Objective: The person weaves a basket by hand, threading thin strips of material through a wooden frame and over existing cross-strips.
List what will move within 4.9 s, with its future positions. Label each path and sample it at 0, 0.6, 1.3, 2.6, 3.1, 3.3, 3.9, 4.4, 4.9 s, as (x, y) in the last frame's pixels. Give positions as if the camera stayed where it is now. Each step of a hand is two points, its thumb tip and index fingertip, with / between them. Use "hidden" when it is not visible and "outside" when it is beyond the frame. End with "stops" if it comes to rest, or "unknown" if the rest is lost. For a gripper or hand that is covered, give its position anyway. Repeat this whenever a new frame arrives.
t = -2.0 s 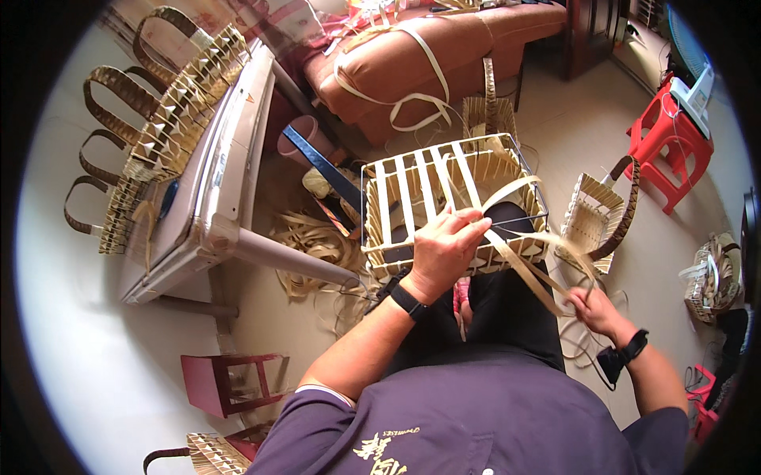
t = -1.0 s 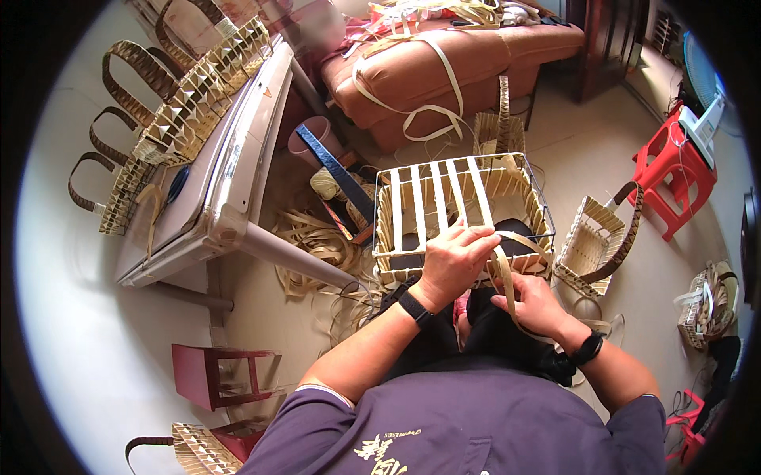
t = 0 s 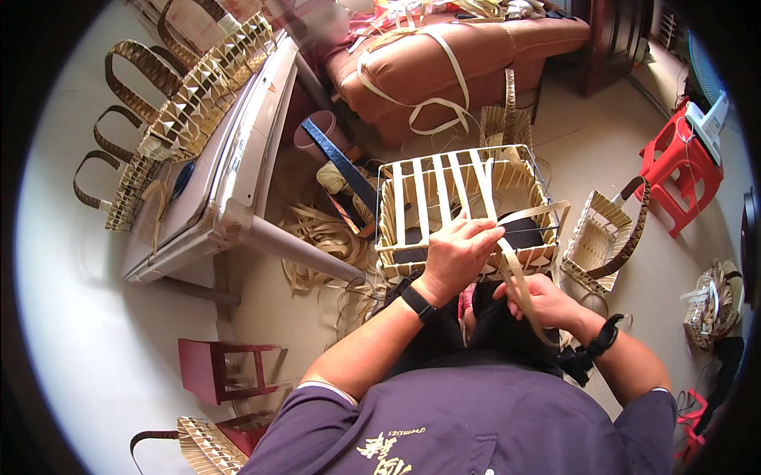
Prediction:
long beige weaving strip: (520, 283) (532, 285) (525, 286) (523, 281) (548, 233) (545, 195) (525, 155) (527, 181) (530, 179)
left hand: (506, 252)/(508, 243) (507, 255)/(516, 244) (503, 250)/(508, 241) (507, 251)/(512, 245) (508, 250)/(509, 244) (510, 250)/(513, 242) (502, 251)/(499, 251) stops
right hand: (516, 301)/(509, 301) (603, 341)/(607, 341) (587, 331)/(588, 332) (642, 368)/(644, 363) (596, 242)/(586, 260) (605, 165)/(595, 165) (591, 147)/(582, 155) (514, 265)/(508, 245) (516, 259)/(513, 252)

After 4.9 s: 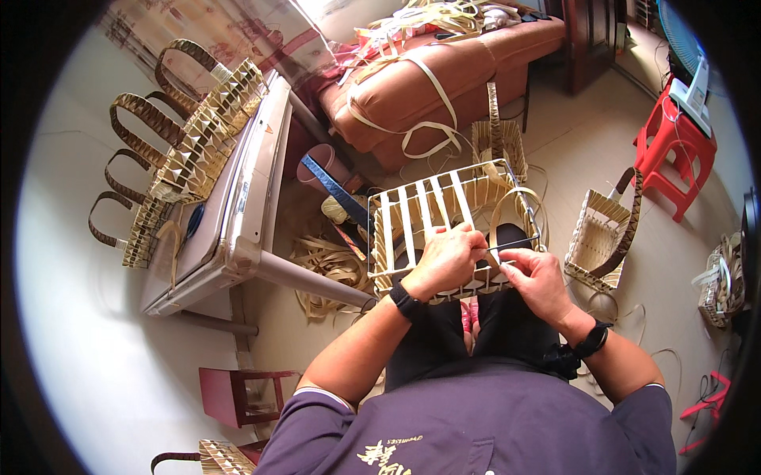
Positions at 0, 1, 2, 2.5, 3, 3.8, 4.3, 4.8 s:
long beige weaving strip: (516, 192) (527, 214) (556, 273) (567, 299) (517, 243) (520, 192) (562, 321) (535, 303)
left hand: (490, 263)/(489, 264) (502, 270)/(505, 250) (504, 259)/(506, 258) (507, 257)/(504, 258) (480, 258)/(480, 255) (495, 257)/(493, 255) (512, 256)/(509, 255) (500, 257)/(498, 255)
right hand: (510, 271)/(507, 265) (560, 178)/(534, 178) (644, 365)/(593, 371) (723, 239)/(705, 220) (498, 301)/(504, 274) (514, 309)/(523, 311) (645, 378)/(646, 376) (579, 332)/(576, 330)

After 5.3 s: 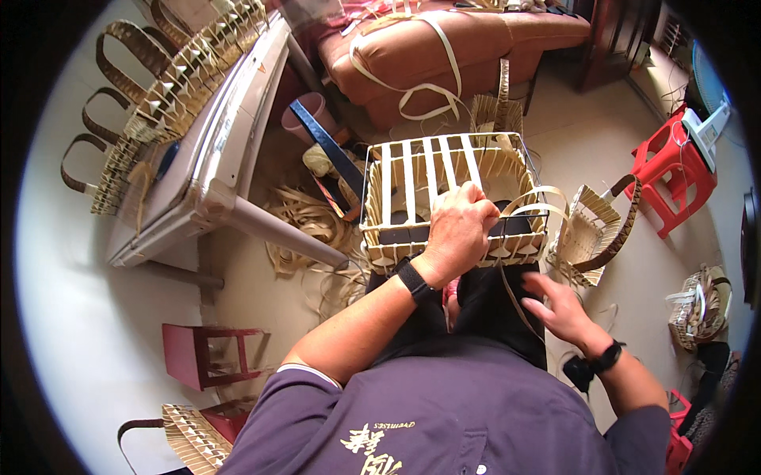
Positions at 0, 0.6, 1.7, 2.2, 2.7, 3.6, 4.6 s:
long beige weaving strip: (514, 297) (556, 312) (521, 312) (515, 269) (503, 321) (563, 320) (532, 283)
left hand: (505, 230)/(503, 227) (507, 230)/(508, 230) (545, 206)/(506, 232) (506, 230)/(494, 233) stops
right hand: (537, 313)/(539, 288) (619, 414)/(619, 413) (604, 415)/(604, 414) (536, 310)/(532, 302) (602, 389)/(598, 381) (607, 448)/(614, 444) (564, 319)/(563, 319)

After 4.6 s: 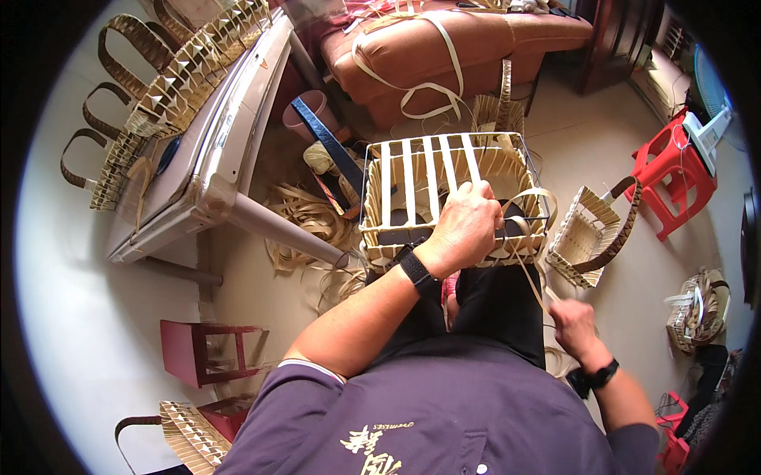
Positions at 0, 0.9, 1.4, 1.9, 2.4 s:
long beige weaving strip: (531, 283) (538, 192) (523, 287) (517, 275) (530, 182)
right hand: (563, 320)/(562, 320) (514, 294)/(519, 271) (590, 435)/(593, 431) (534, 300)/(536, 281) (578, 348)/(570, 344)

